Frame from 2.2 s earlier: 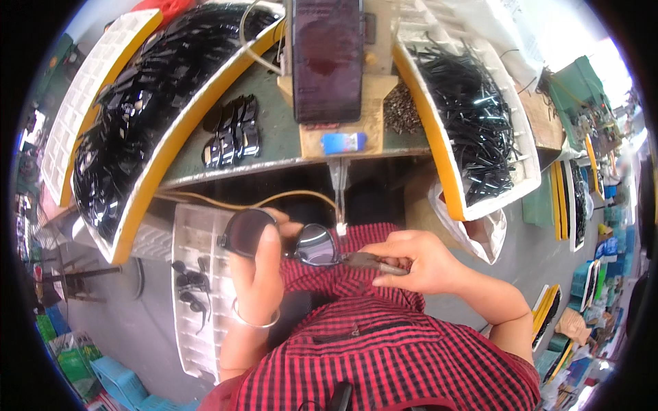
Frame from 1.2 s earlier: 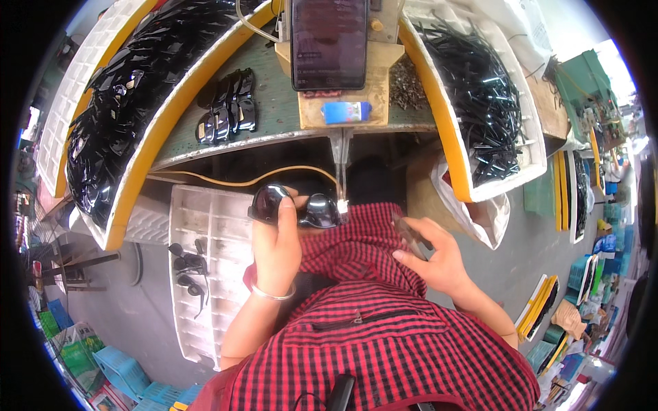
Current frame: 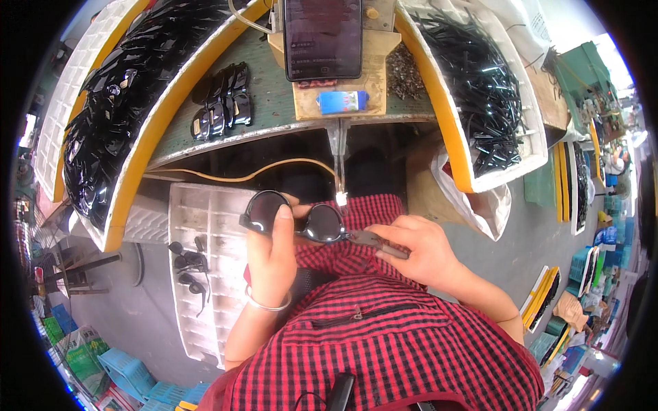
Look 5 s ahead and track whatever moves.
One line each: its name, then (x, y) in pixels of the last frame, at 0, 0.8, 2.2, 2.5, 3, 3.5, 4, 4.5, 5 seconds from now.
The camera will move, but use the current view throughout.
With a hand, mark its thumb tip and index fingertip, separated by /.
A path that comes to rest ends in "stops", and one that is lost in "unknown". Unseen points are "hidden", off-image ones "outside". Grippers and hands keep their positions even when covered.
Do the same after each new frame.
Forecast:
metal cutting pliers: (376, 242) (428, 75) (430, 193) (427, 195) (416, 208) (417, 225) (386, 210) (359, 56) (417, 181)
round dark sunglasses: (295, 219) (265, 214) hidden hidden hidden hidden hidden hidden hidden
bunch of folded black sunglasses: (221, 101) (221, 101) outside outside hidden hidden hidden hidden hidden
left hand: (285, 209)/(295, 200) (258, 200)/(271, 188) (182, 26)/(201, 4) outside outside unknown
right hand: (383, 255)/(376, 230) (437, 94)/(438, 68) (414, 211)/(417, 184) (411, 211)/(417, 188) (398, 223)/(404, 199) (399, 241)/(404, 212) (373, 229)/(375, 204) (379, 74)/(354, 26) (396, 197)/(399, 174)

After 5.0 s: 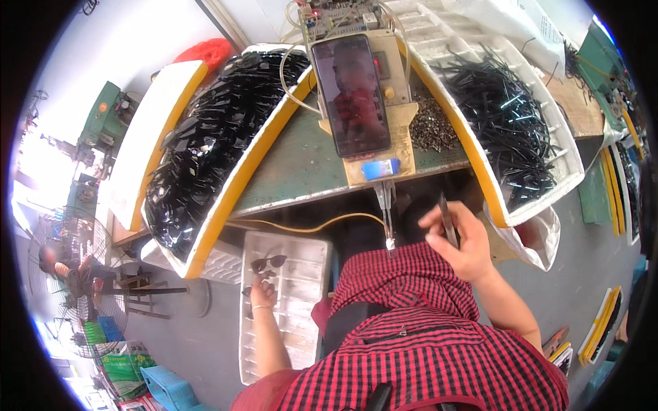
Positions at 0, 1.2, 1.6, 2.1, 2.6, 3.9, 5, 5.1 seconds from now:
metal cutting pliers: (448, 222) (443, 269) (471, 214) (448, 221) (433, 250) (446, 264) (436, 240) (434, 241)
round dark sunglasses with one arm: (267, 264) (377, 286) (273, 230) (390, 248) (409, 300) (404, 294) (400, 284) (400, 283)
left hand: (259, 274)/(265, 276) (365, 286)/(390, 278) (280, 232)/(295, 215) (341, 277)/(351, 260) (413, 284)/(424, 284) (403, 280)/(413, 277) (404, 271)/(413, 256) (404, 270)/(414, 256)
right hand: (432, 237)/(433, 217) (426, 302)/(416, 281) (450, 236)/(433, 213) (426, 242)/(424, 237) (421, 263)/(420, 259) (452, 242)/(436, 241) (446, 250)/(435, 217) (445, 250)/(433, 218)

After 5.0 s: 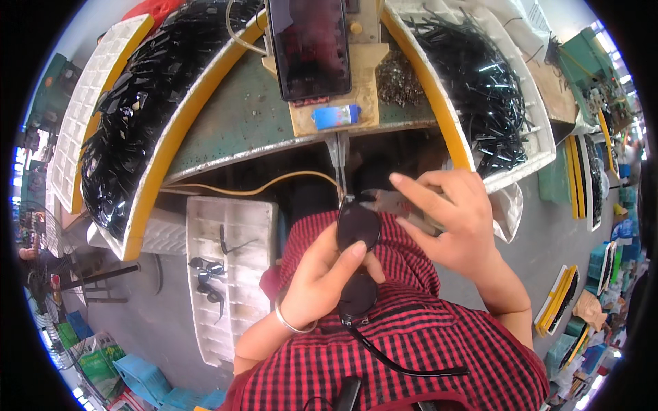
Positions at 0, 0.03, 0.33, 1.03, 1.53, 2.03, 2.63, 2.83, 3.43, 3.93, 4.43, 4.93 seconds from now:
metal cutting pliers: (401, 208) (399, 208) (399, 213) (403, 231) (422, 223) (412, 233) (406, 234) (399, 238) (403, 226) (404, 213) (405, 199) (381, 217)
round dark sunglasses with one arm: (358, 259) (358, 258) (365, 263) (366, 278) (357, 265) (359, 269) (361, 270) (366, 275) (369, 268) (350, 223) (346, 220) (341, 216)
left hand: (363, 244)/(373, 226) (363, 244)/(373, 225) (371, 253)/(382, 232) (370, 260)/(379, 255) (355, 245)/(365, 241) (357, 250)/(369, 243) (360, 253)/(370, 250) (368, 258)/(378, 249) (374, 260)/(384, 240) (348, 238)/(355, 247) (257, 202)/(241, 178) (278, 214)/(253, 187)
right hand: (413, 220)/(403, 180) (411, 220)/(400, 181) (413, 223)/(401, 192) (410, 246)/(400, 214) (411, 246)/(415, 211) (401, 255)/(406, 219) (397, 257)/(398, 221) (404, 253)/(398, 218) (415, 237)/(405, 207) (420, 94)/(419, 78) (382, 232)/(391, 208) (360, 263)/(361, 225)

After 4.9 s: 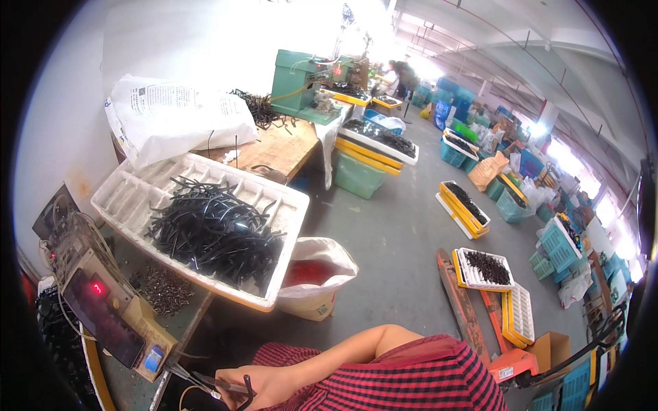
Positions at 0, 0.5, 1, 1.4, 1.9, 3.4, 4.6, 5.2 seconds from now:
metal cutting pliers: (224, 385) (228, 392) (229, 371) (240, 367) (233, 362) (228, 356) stops
round dark sunglasses with one arm: (208, 403) (207, 404) outside outside outside outside stops
left hand: outside outside outside outside/(230, 408) (205, 403)/(220, 394) (193, 399)/(209, 391) (199, 400)/(212, 392) (195, 396)/(208, 389)
right hand: outside/(222, 398) outside/(226, 400) (235, 396)/(232, 387) (247, 393)/(247, 387) (230, 374)/(235, 372) (226, 369)/(229, 367) stops

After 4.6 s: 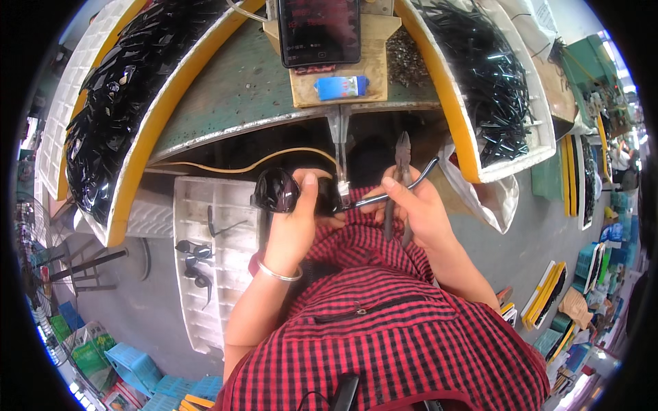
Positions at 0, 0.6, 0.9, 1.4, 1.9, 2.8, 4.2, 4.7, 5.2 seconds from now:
metal cutting pliers: (402, 177) (405, 173) (404, 174) (401, 177) (402, 194) (408, 240) (424, 154) (558, 85) (397, 237)
round dark sunglasses with one arm: (300, 193) (300, 188) (299, 187) (302, 189) (282, 226) (307, 209) (378, 228) (228, 74) (226, 82)
left hand: (309, 174)/(328, 180) (312, 167)/(331, 173) (312, 168)/(330, 173) (313, 171)/(329, 178) (282, 204)/(307, 203) (348, 210)/(340, 204) (394, 245)/(389, 233) (234, 86)/(204, 80) (189, 239)/(188, 241)
right hand: (386, 179)/(385, 182) (389, 175)/(388, 177) (388, 176)/(388, 178) (384, 182)/(385, 183) (385, 211)/(387, 206) (412, 246)/(409, 211) (404, 178)/(401, 167) (548, 80)/(548, 76) (409, 234)/(393, 221)

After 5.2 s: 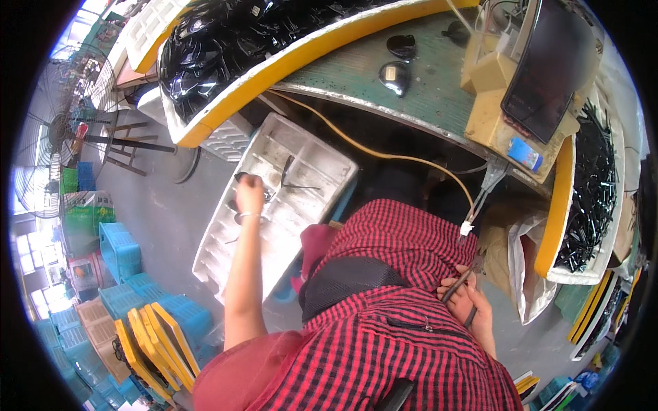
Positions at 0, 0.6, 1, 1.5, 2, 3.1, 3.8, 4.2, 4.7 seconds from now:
metal cutting pliers: (463, 283) (473, 284) (466, 282) (460, 292) (469, 284) (471, 275) (564, 185) (522, 252) (473, 275)
round dark sunglasses with one arm: (287, 172) (263, 173) (393, 248) (431, 278) (431, 281) (429, 288) (432, 291) (437, 304) (419, 313)
left hand: (259, 176)/(256, 177) (267, 186)/(260, 183) (395, 240)/(397, 248) (444, 271)/(444, 270) (443, 275)/(442, 276) (440, 284)/(442, 282) (440, 293)/(443, 290) (452, 305)/(453, 307) (448, 302)/(455, 295)
right hand: (474, 286)/(466, 267) (467, 289)/(469, 281) (467, 274)/(466, 269) (468, 281)/(465, 277) (469, 289)/(460, 265) (473, 290)/(485, 262) (561, 206)/(575, 181) (507, 282)/(510, 259) (460, 309)/(462, 265)

